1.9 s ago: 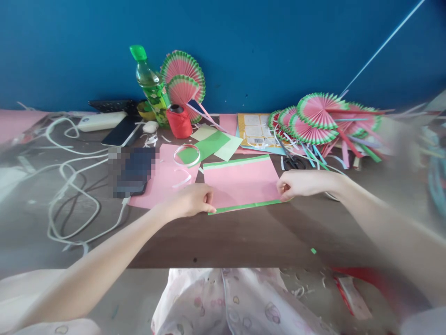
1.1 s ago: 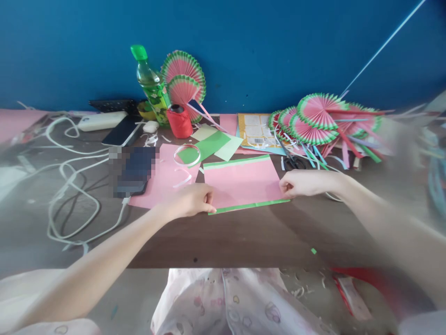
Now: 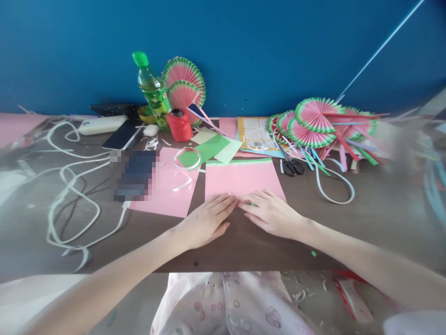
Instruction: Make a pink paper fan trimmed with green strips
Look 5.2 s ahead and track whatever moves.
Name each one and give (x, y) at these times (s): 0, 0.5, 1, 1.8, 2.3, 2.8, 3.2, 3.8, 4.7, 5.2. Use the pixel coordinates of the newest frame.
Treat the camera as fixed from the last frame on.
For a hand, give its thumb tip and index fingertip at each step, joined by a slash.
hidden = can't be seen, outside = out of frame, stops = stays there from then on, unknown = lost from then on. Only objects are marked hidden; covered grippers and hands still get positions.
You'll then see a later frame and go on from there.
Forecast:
light green paper sheet: (227, 150) (227, 150) (227, 150) (227, 150) (227, 150) (227, 150) (223, 129) (215, 158) (222, 179) (213, 165)
black-handled scissors: (291, 164) (291, 164) (291, 164) (291, 164) (291, 164) (291, 164) (291, 164) (291, 164) (288, 161) (277, 155)
left hand: (228, 222)/(239, 203) (225, 225)/(237, 204) (219, 228)/(233, 205) (225, 200)/(232, 184) (224, 201)/(233, 185) (226, 199)/(233, 185) (226, 199)/(233, 184) (210, 168)/(214, 163) (211, 183)/(218, 171) (207, 172)/(208, 162)
right hand: (247, 213)/(239, 208) (268, 211)/(255, 206) (285, 214)/(270, 203) (241, 161)/(244, 162) (265, 162)/(271, 163) (241, 148)/(246, 158) (245, 134)/(243, 133) (235, 173)/(243, 171) (289, 167)/(288, 158) (277, 162)/(267, 153)

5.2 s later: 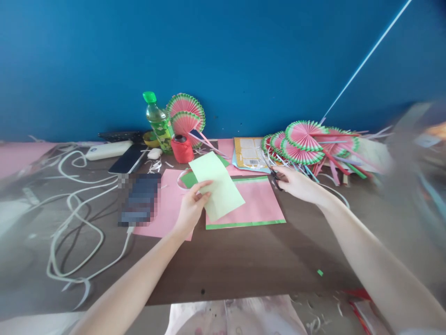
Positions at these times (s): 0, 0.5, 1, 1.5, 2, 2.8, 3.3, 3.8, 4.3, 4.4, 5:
light green paper sheet: (217, 185) (188, 169) (193, 171) (194, 172) (194, 173) (195, 173) (205, 179) (206, 179) (214, 184) stops
black-handled scissors: (275, 174) (239, 193) stops
left hand: (211, 192)/(211, 183) (191, 184)/(185, 170) (195, 188)/(190, 173) (195, 189)/(190, 174) (195, 188)/(189, 173) (197, 188)/(190, 173) (205, 193)/(202, 178) (205, 192)/(202, 178) (214, 198)/(212, 182) stops
right hand: (276, 180)/(266, 172) (237, 201)/(236, 198) (236, 203)/(235, 201) (236, 204)/(235, 202) (237, 205)/(236, 202) (236, 205)/(236, 203) (235, 203)/(235, 202) stops

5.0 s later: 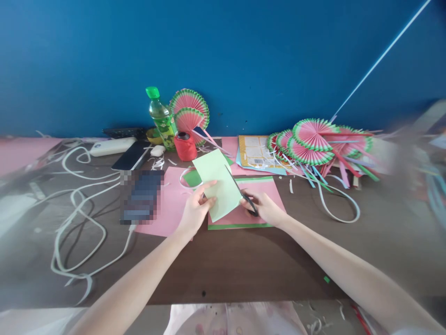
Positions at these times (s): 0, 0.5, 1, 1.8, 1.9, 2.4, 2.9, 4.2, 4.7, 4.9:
light green paper sheet: (218, 184) (228, 192) (228, 194) (231, 197) stops
left hand: (217, 198)/(216, 183) (223, 203)/(223, 188) (224, 206)/(225, 189) (227, 209)/(228, 192) (227, 208)/(228, 192) (227, 209)/(229, 194) (227, 209)/(228, 193) (226, 209)/(227, 192) (225, 207)/(223, 185) (225, 206)/(214, 178)
right hand: (237, 201)/(237, 202) (243, 193)/(237, 199) (244, 193)/(237, 197) (242, 195)/(241, 196) (241, 195)/(240, 196) (242, 193)/(240, 196) (240, 195)/(239, 196) (239, 198)/(243, 200) (242, 194)/(246, 198) (244, 190)/(246, 197)

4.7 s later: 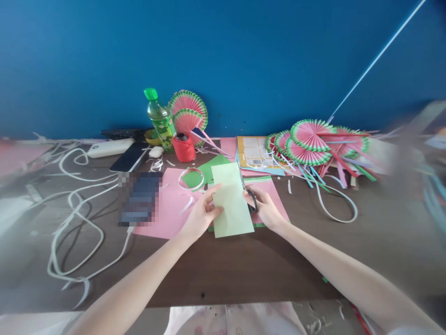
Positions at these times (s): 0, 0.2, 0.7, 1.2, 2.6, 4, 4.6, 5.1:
light green paper sheet: (231, 199) (230, 199) (230, 200) (231, 202) (230, 189) (187, 169) stops
black-handled scissors: (248, 192) (249, 190) (250, 190) (251, 190) (248, 197) (240, 204) stops
left hand: (224, 208)/(221, 186) (223, 207)/(212, 179) (224, 207)/(216, 182) (226, 209)/(222, 186) (227, 203)/(232, 196) (194, 182)/(186, 171) (197, 184)/(193, 178) (197, 185)/(193, 182)
right hand: (241, 194)/(245, 199) (243, 191)/(245, 198) (244, 190)/(247, 198) (244, 190)/(250, 198) (235, 206)/(237, 194) (233, 214)/(238, 213) stops

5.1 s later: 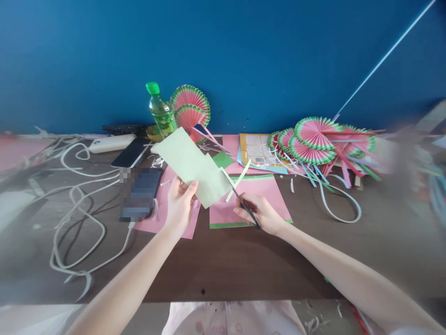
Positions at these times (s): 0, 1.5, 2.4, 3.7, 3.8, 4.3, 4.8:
light green paper sheet: (192, 167) (185, 165) (212, 179) (216, 182) (217, 183) (216, 182) (200, 171)
black-handled scissors: (241, 202) (252, 202) (254, 210) (254, 212) (254, 212) (252, 212) (256, 201)
left hand: (199, 181)/(194, 178) (191, 180)/(188, 174) (207, 191)/(206, 179) (210, 192)/(210, 182) (210, 192)/(211, 182) (210, 192)/(210, 183) (200, 184)/(199, 176)
right hand: (233, 213)/(241, 211) (248, 216)/(253, 213) (251, 223)/(255, 220) (250, 225)/(255, 222) (250, 225)/(255, 223) (251, 224)/(255, 223) (251, 211)/(253, 210)

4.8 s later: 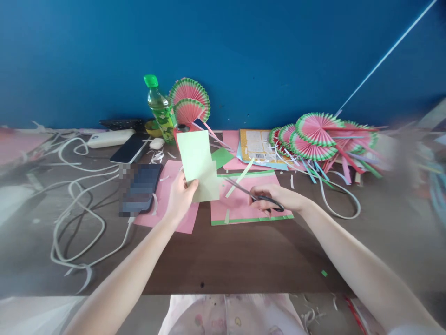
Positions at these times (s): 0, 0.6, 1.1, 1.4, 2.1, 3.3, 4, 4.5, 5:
light green paper sheet: (199, 166) (192, 174) stops
black-handled scissors: (255, 196) (285, 169) (292, 176) stops
long light green paper strip: (240, 178) (240, 178) (240, 178) (247, 175) (259, 193) stops
short light green paper piece: (227, 217) (227, 217) (227, 217) (224, 211) (216, 198) (217, 194) stops
left hand: (199, 180)/(198, 172) (181, 181)/(180, 160) (222, 213)/(225, 214) (225, 227)/(234, 215) (217, 208)/(222, 204) (217, 192)/(219, 195) (220, 192)/(220, 192) stops
right hand: (250, 207)/(252, 205) (289, 177)/(285, 164) (257, 185)/(244, 179) (236, 204)/(229, 189) (237, 207)/(234, 193) (238, 208)/(229, 194) stops

